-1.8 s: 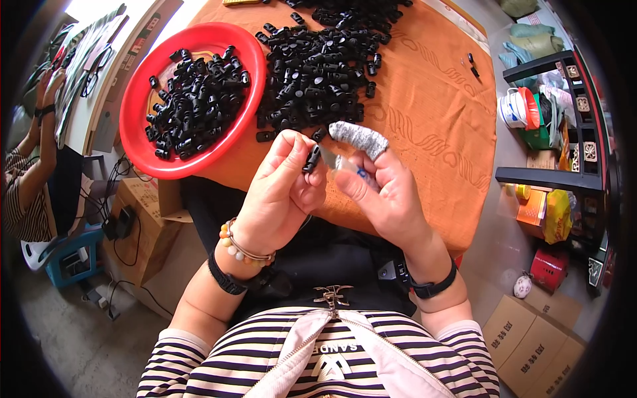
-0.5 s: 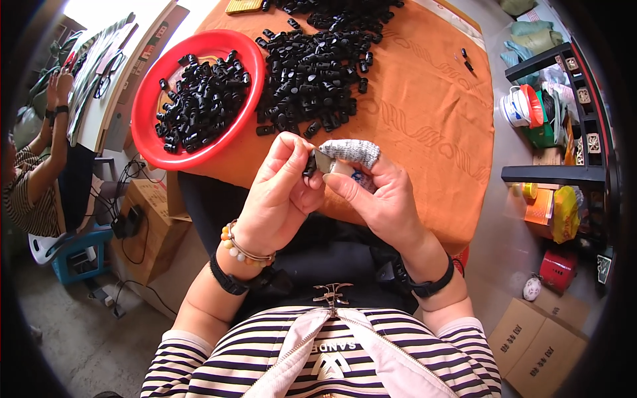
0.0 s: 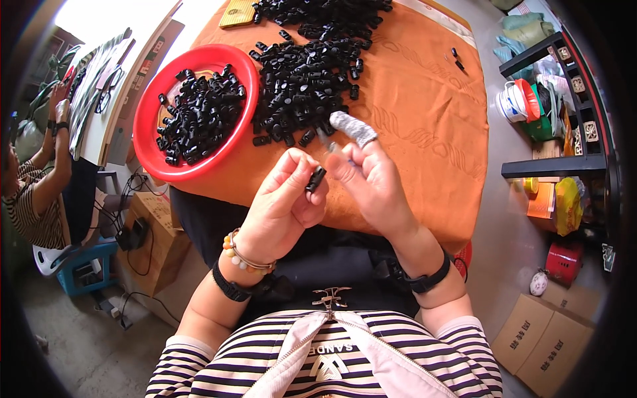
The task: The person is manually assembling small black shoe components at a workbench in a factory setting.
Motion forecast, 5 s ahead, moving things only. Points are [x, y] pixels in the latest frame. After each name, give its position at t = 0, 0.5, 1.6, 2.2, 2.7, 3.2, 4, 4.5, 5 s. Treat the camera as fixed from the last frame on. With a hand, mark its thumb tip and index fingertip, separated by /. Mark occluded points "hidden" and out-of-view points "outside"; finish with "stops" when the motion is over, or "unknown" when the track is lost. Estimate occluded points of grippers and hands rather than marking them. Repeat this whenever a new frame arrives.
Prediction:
small knife with taped handle: [338, 152] [358, 139] [362, 143] [334, 123] [317, 144] [318, 144] [315, 143] [316, 139] [317, 122]
black plastic cord lock: hidden hidden [312, 135] [293, 125] [297, 123] [299, 125] [294, 123] [297, 125] [307, 125]
left hand: [301, 163]/[310, 170] [178, 94]/[196, 72] [298, 127]/[309, 126] [283, 116]/[305, 114] [285, 117]/[296, 116] [287, 119]/[299, 117] [283, 117]/[295, 116] [286, 117]/[298, 115] [291, 121]/[302, 120]
right hand: [327, 162]/[328, 128] [342, 146]/[352, 112] [344, 150]/[354, 106] [328, 133]/[344, 97] [309, 153]/[312, 123] [311, 154]/[309, 128] [307, 153]/[306, 123] [310, 150]/[308, 123] [304, 127]/[315, 93]

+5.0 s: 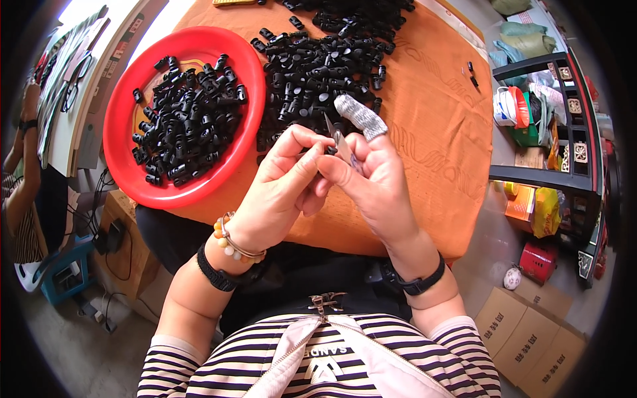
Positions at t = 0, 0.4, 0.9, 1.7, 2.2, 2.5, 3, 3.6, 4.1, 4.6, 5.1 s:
small knife with taped handle: [345, 151] [405, 135] [386, 145] [349, 166] [341, 177] [341, 179] [338, 181] [339, 180] [336, 180] [341, 179] [346, 148]
black plastic cord lock: [330, 151] [209, 98] hidden hidden hidden hidden hidden hidden hidden hidden hidden
left hand: [312, 145]/[325, 143] [200, 105]/[207, 89] [203, 108]/[217, 79] [295, 133]/[318, 144] [301, 135]/[321, 141] [301, 138]/[316, 146] [296, 137]/[318, 147] [292, 134]/[311, 134] [297, 138]/[301, 144] [301, 141]/[301, 147] [299, 138]/[305, 149]
right hand: [333, 159]/[341, 109] [384, 135]/[395, 102] [376, 149]/[397, 112] [341, 182]/[348, 137] [331, 188]/[331, 158] [330, 188]/[328, 158] [329, 191]/[324, 159] [328, 189]/[327, 149] [327, 190]/[325, 153] [334, 191]/[330, 157] [341, 157]/[338, 121]

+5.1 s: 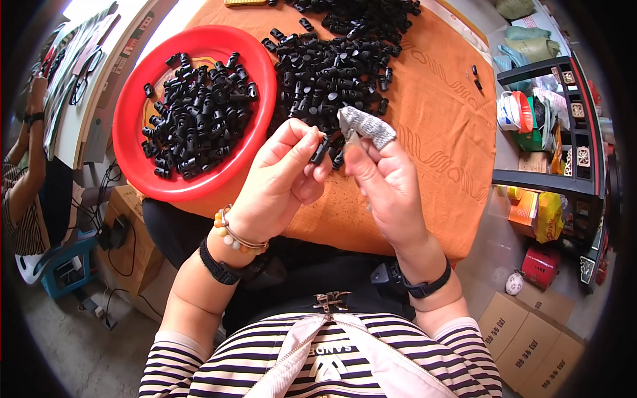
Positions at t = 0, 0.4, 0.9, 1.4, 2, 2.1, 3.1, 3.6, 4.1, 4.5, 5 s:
small knife with taped handle: [353, 144] [382, 133] [393, 127] [386, 148] [377, 153] [379, 153] [350, 174] stops
black plastic cord lock: [320, 151] [267, 114] hidden hidden hidden hidden hidden hidden hidden hidden hidden
black plastic cord lock: hidden hidden hidden [333, 164] [332, 157] [331, 156] [326, 148] stops
left hand: [308, 134]/[314, 145] [247, 106]/[261, 101] [226, 103]/[237, 73] [329, 150]/[337, 138] [322, 151]/[333, 140] [319, 148]/[332, 137] [314, 141]/[334, 133] [313, 140]/[325, 140] [311, 138]/[326, 136] stops
right hand: [348, 152]/[346, 119] [365, 136]/[367, 107] [382, 133]/[394, 103] [361, 158]/[377, 108] [352, 173]/[374, 112] [354, 173]/[376, 112] [344, 184]/[342, 155] stops

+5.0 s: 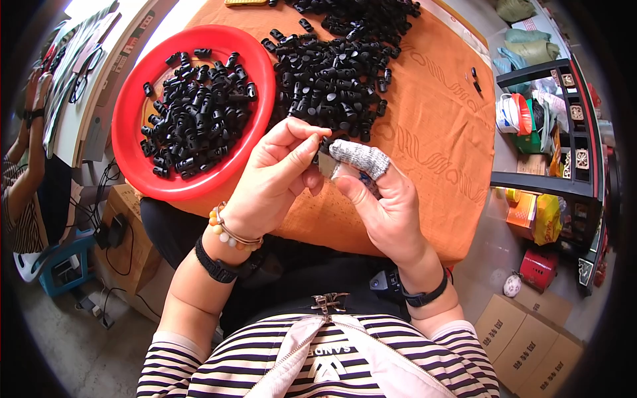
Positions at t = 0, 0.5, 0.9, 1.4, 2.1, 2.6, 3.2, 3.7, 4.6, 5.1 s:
small knife with taped handle: [348, 173] [365, 161] [364, 140] [348, 159] [374, 170] [366, 157] [353, 177] [352, 177] [352, 172] [345, 178]
black plastic cord lock: hidden hidden hidden hidden [344, 163] [325, 152] [328, 153] [326, 152] [320, 148] [310, 151]
left hand: [310, 139]/[324, 134] [308, 137]/[324, 132] [306, 138]/[322, 136] [177, 103]/[205, 70] [324, 148]/[328, 145] [314, 144]/[328, 136] [315, 143]/[328, 141] [315, 144]/[324, 136] [295, 135]/[322, 138] [295, 127]/[312, 137]
right hand: [341, 181]/[340, 154] [359, 163]/[350, 137] [347, 146]/[351, 110] [334, 171]/[352, 122] [345, 184]/[373, 115] [360, 173]/[370, 122] [346, 181]/[347, 149] [343, 182]/[346, 148] [346, 181]/[346, 151] [341, 186]/[344, 150]

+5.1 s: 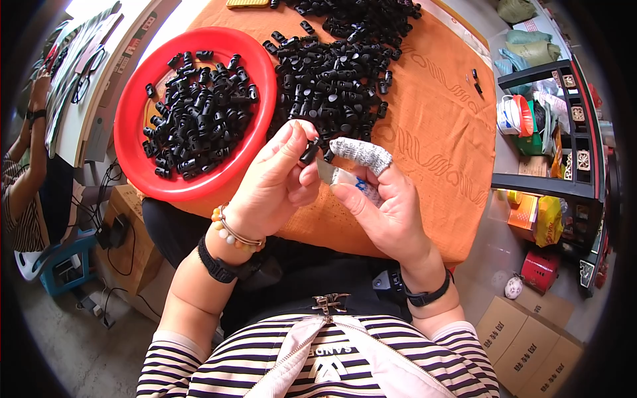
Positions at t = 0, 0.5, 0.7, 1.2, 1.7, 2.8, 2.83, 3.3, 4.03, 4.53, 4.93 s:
small knife with taped handle: [345, 179] [341, 182] [342, 181] [340, 183] [343, 181] [363, 147] [367, 147] [356, 165] [370, 208] [375, 207] [372, 185]
black plastic cord lock: [311, 152] [316, 158] [317, 158] [317, 157] [319, 157] [320, 161] [315, 156] [294, 146] [344, 179] [343, 187] [350, 184]
left hand: [295, 129]/[312, 138] [303, 132]/[315, 143] [305, 134]/[315, 146] [306, 134]/[314, 144] [308, 135]/[314, 145] [310, 139]/[323, 147] [303, 134]/[316, 139] [272, 133]/[294, 127] [330, 175]/[342, 166] [328, 179]/[339, 169] [333, 183]/[345, 177]
right hand: [341, 187]/[344, 151] [333, 186]/[336, 151] [331, 185]/[334, 153] [333, 187]/[335, 153] [335, 186]/[338, 151] [349, 157]/[353, 121] [351, 157]/[356, 122] [353, 177]/[360, 136] [360, 218]/[359, 182] [369, 217]/[362, 181] [361, 191]/[356, 151]

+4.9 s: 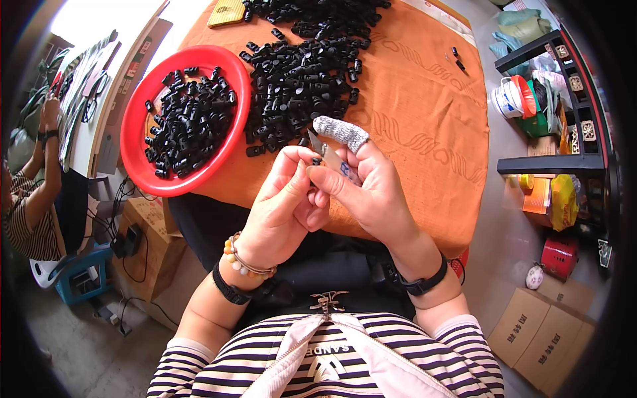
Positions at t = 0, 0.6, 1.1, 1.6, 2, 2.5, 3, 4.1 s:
small knife with taped handle: [337, 163] [326, 155] [299, 145] [322, 137] [328, 131] [322, 135] [325, 133] [327, 135]
left hand: [298, 164]/[311, 158] [162, 127]/[177, 101] [268, 161]/[275, 150] [275, 158]/[280, 154] [275, 153]/[279, 152] [277, 153]/[280, 150] stops
right hand: [323, 168]/[321, 134] [314, 165]/[323, 124] [302, 153]/[302, 121] [311, 145]/[317, 117] [316, 142]/[321, 117] [313, 145]/[317, 119] [315, 143]/[317, 119] [317, 140]/[318, 128]

